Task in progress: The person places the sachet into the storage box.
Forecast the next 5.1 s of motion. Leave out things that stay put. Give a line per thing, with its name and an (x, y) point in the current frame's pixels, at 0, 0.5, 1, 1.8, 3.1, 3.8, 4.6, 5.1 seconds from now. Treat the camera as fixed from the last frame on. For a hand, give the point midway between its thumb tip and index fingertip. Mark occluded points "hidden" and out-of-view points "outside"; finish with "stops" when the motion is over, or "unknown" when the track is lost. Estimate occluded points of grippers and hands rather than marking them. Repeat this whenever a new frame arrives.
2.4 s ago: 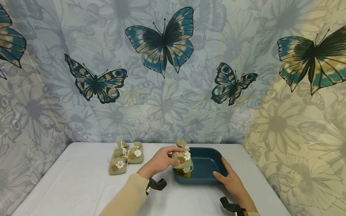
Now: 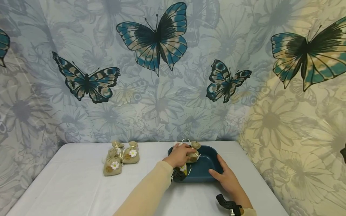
left hand: (198, 155) (196, 155) (196, 150) (185, 153) (129, 154) (116, 162) (115, 166) (118, 168)

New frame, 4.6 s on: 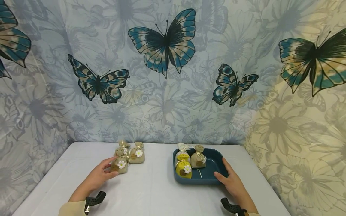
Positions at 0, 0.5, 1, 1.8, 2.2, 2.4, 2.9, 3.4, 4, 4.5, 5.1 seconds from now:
beige sachet with white flower: (119, 165) (121, 166) (123, 169) (125, 172) (126, 172) (125, 171) (126, 170) (130, 166) (136, 167) (154, 165) (181, 159)
left hand: (122, 165) (124, 167) (128, 169) (130, 172) (131, 172) (130, 171) (130, 169) (134, 165) (140, 166) (158, 164) (185, 158)

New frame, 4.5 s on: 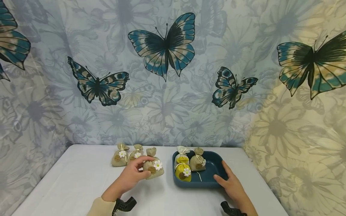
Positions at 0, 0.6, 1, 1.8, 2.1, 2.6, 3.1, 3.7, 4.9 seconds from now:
beige sachet with white flower: (154, 168) (180, 162) (194, 163) (205, 168) (203, 169) (202, 172) stops
left hand: (157, 166) (185, 160) (198, 162) (210, 167) (209, 169) (207, 173) (204, 172) (203, 166) (150, 144)

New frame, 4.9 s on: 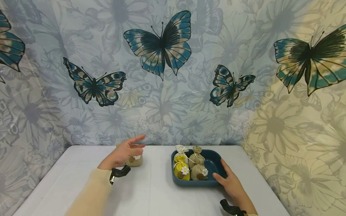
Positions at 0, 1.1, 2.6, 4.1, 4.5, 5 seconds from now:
beige sachet with white flower: (119, 158) (119, 158) (118, 161) (130, 138) (153, 136) (179, 139)
left hand: (148, 144) (112, 147) (123, 162) (135, 137) (157, 134) (183, 138)

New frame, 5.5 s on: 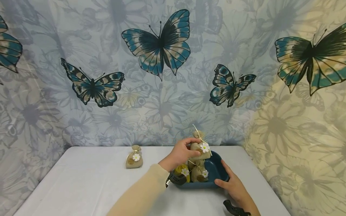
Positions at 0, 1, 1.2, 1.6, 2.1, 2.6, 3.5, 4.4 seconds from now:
beige sachet with white flower: (201, 151) (214, 161) (214, 161) (214, 161) (212, 161) stops
left hand: (205, 148) (220, 160) (220, 160) (221, 160) (217, 160) (213, 161) (203, 146) (161, 140)

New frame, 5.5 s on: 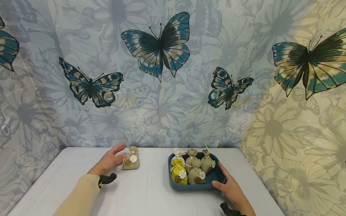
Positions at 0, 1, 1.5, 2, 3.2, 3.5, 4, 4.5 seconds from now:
beige sachet with white flower: (131, 161) (132, 162) (133, 163) (136, 167) (159, 155) (173, 154) (195, 159) (207, 165)
left hand: (129, 150) (136, 159) (138, 163) (142, 165) (164, 153) (177, 151) (199, 157) (211, 162)

